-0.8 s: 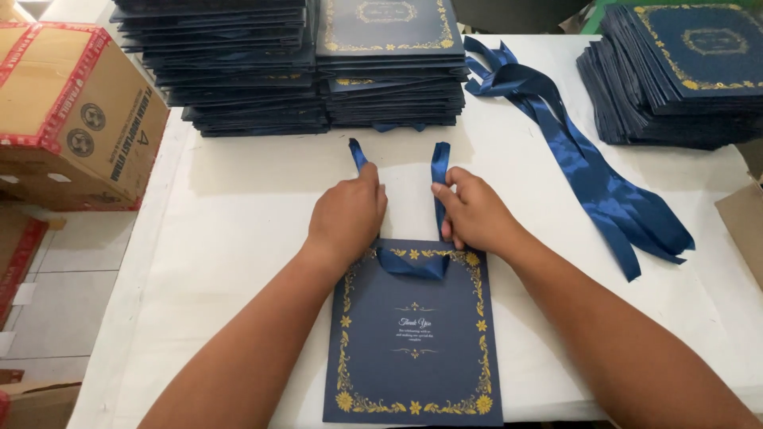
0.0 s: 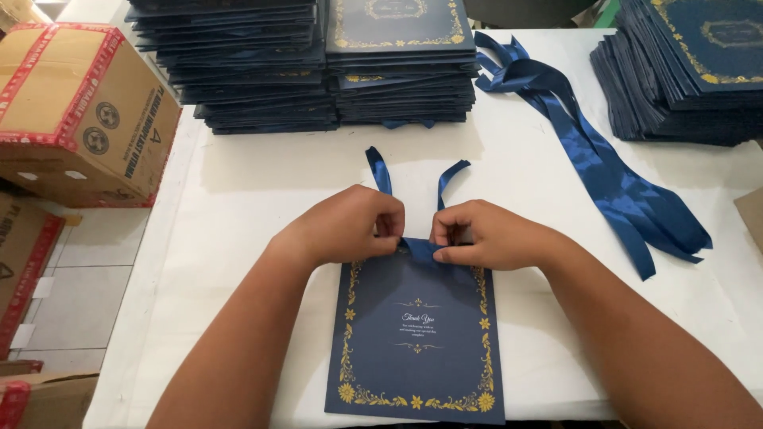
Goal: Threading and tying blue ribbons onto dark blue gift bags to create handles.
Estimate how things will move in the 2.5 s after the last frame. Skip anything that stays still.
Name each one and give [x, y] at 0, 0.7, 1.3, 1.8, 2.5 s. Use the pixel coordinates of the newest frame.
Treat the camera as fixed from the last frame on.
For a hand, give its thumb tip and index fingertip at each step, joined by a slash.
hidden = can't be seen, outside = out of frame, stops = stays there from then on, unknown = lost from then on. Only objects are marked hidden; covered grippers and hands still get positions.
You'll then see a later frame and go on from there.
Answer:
dark blue thank-you gift bag: [416, 327] [417, 328] [425, 326] [436, 329] [436, 329]
left hand: [390, 247]/[396, 244] [386, 215]/[354, 223] [386, 218]/[376, 222] [390, 182]/[370, 193] [388, 157]/[386, 158]
right hand: [435, 257]/[442, 256] [436, 224]/[457, 235] [441, 215]/[450, 223] [461, 168]/[463, 180] [425, 164]/[437, 169]

